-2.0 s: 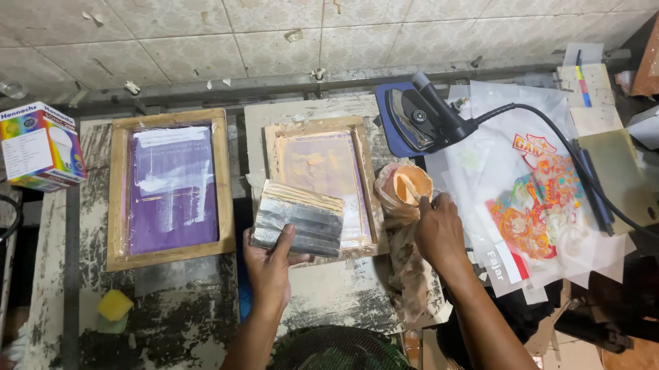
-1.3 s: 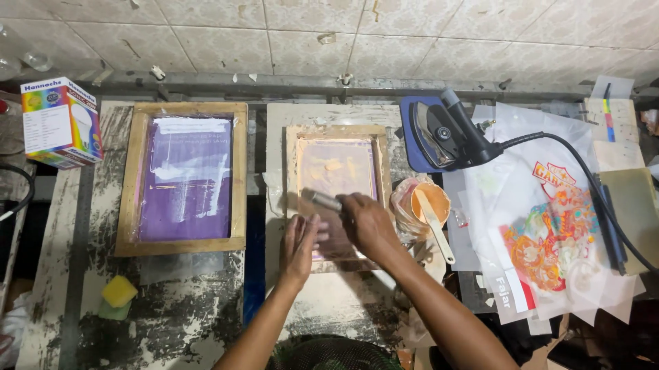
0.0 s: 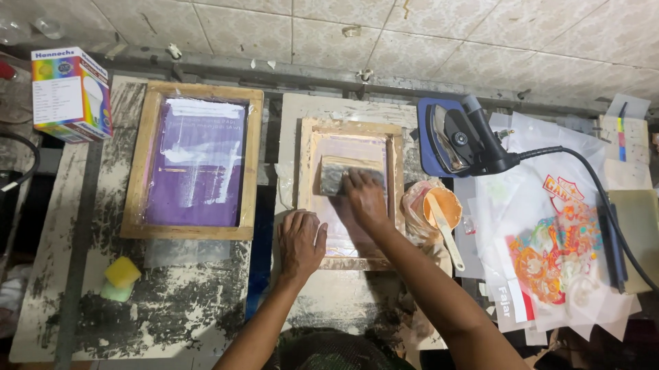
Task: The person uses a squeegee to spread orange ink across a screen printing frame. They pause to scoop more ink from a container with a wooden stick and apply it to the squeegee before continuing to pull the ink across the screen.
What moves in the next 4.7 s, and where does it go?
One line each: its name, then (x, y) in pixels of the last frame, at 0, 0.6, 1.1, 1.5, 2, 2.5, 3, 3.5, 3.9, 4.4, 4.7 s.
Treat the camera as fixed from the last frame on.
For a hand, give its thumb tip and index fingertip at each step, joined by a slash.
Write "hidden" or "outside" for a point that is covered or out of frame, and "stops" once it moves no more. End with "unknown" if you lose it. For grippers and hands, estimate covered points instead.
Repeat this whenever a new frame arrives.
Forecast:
metal-handled squeegee: (351, 177) (347, 177) (348, 176) (351, 152) (348, 193) (355, 188) (342, 181) (353, 178) (355, 150) (348, 194) (347, 176)
right hand: (352, 189)/(348, 182) (355, 191)/(353, 186) (348, 186)/(348, 185) (359, 158)/(354, 154) (360, 200)/(359, 196) (363, 193)/(363, 193) (357, 190)/(354, 186) (348, 190)/(349, 189) (362, 162)/(361, 158) (360, 203)/(361, 200) (345, 189)/(348, 190)

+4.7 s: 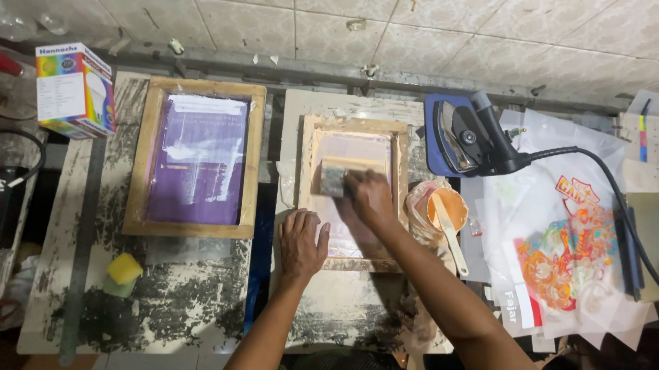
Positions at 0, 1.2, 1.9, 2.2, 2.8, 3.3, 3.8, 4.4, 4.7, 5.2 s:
metal-handled squeegee: (350, 179) (351, 187) (346, 193) (354, 177) (354, 148) (352, 198) (353, 194) (347, 200) (350, 170) (351, 150)
right hand: (348, 192)/(351, 193) (345, 195)/(345, 191) (356, 207)/(353, 199) (359, 187)/(358, 178) (364, 160)/(359, 150) (363, 207)/(364, 203) (362, 205)/(363, 201) (357, 210)/(356, 207) (352, 176)/(353, 176) (360, 160)/(359, 155)

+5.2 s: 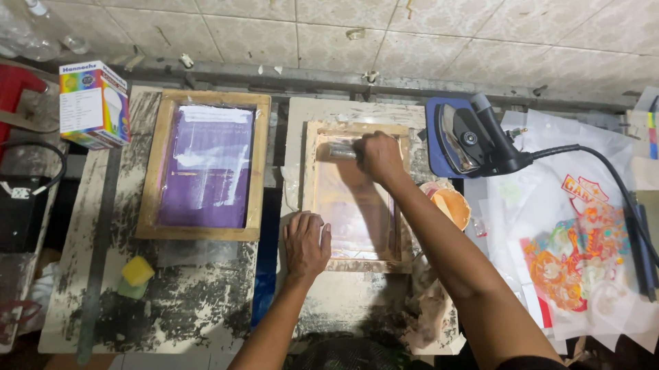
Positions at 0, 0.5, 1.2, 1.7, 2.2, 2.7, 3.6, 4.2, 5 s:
metal-handled squeegee: (353, 151) (352, 199) (356, 155) (353, 203) (350, 202) (351, 190) (355, 152) (352, 182) (351, 175)
right hand: (362, 160)/(362, 155) (365, 210)/(364, 206) (366, 166)/(366, 164) (365, 212)/(366, 206) (360, 209)/(361, 206) (359, 198)/(359, 196) (365, 164)/(364, 159) (362, 189)/(361, 185) (360, 185)/(360, 179)

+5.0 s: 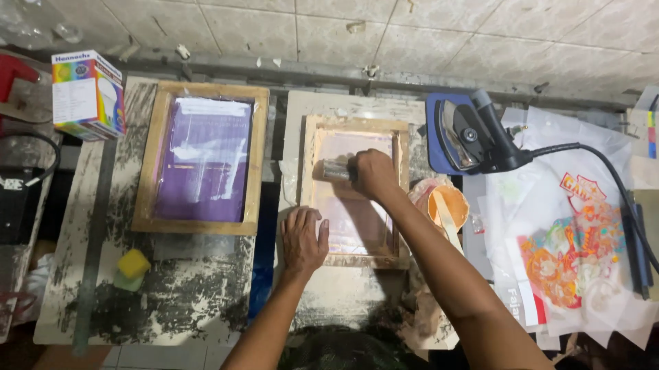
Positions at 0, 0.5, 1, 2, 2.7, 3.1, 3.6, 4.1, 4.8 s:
metal-handled squeegee: (348, 171) (353, 167) (351, 150) (352, 160) (347, 191) (346, 195) (346, 181) (350, 174) (351, 189)
right hand: (358, 181)/(357, 175) (357, 175)/(358, 176) (361, 154)/(362, 151) (362, 169)/(363, 165) (357, 199)/(358, 196) (355, 203)/(355, 202) (356, 191)/(357, 188) (355, 186)/(355, 185) (362, 203)/(362, 199)

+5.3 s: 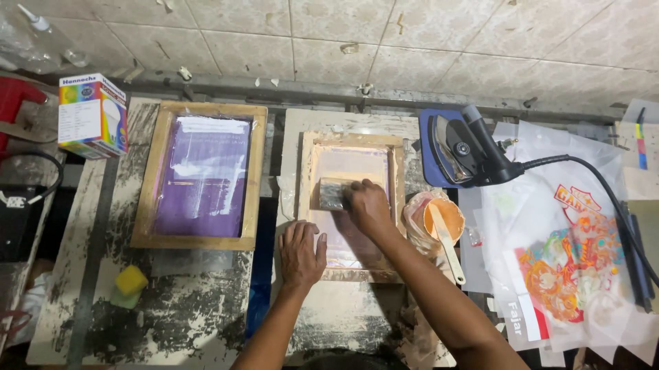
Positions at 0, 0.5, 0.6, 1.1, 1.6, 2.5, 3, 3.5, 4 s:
metal-handled squeegee: (347, 195) (347, 166) (345, 187) (344, 182) (349, 159) (347, 203) (350, 176) (357, 198) (350, 221)
right hand: (348, 208)/(351, 206) (357, 179)/(355, 171) (355, 196)/(357, 190) (347, 189)/(349, 190) (358, 171)/(357, 165) (347, 209)/(349, 212) (359, 187)/(360, 180) (369, 213)/(369, 204) (350, 231)/(351, 221)

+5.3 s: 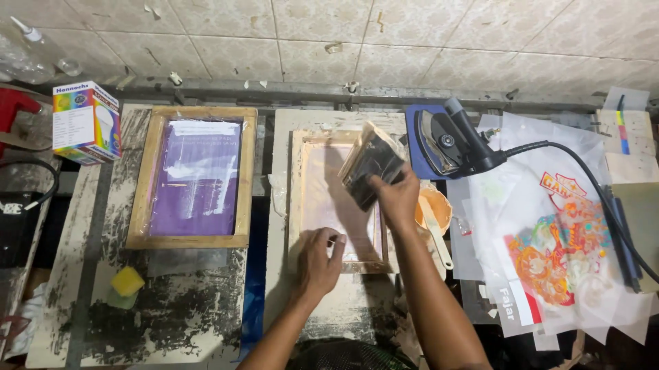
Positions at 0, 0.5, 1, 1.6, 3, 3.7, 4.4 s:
metal-handled squeegee: (372, 166) (343, 207) (329, 209) (327, 202) (335, 184) (333, 183) (338, 190)
flat wooden ink stick: (436, 232) (436, 232) (429, 232) (452, 227) (389, 249) (385, 249) (389, 239)
left hand: (344, 240)/(340, 246) (324, 202)/(325, 204) (315, 188)/(298, 192) (327, 187)/(312, 184) (330, 165)/(311, 153) (326, 165)/(306, 152) (329, 171)/(324, 160)
right hand: (369, 182)/(381, 167) (343, 263)/(356, 249) (422, 246)/(442, 234) (463, 251)/(465, 240) (426, 266)/(412, 259) (422, 261)/(407, 255) (424, 251)/(409, 245)

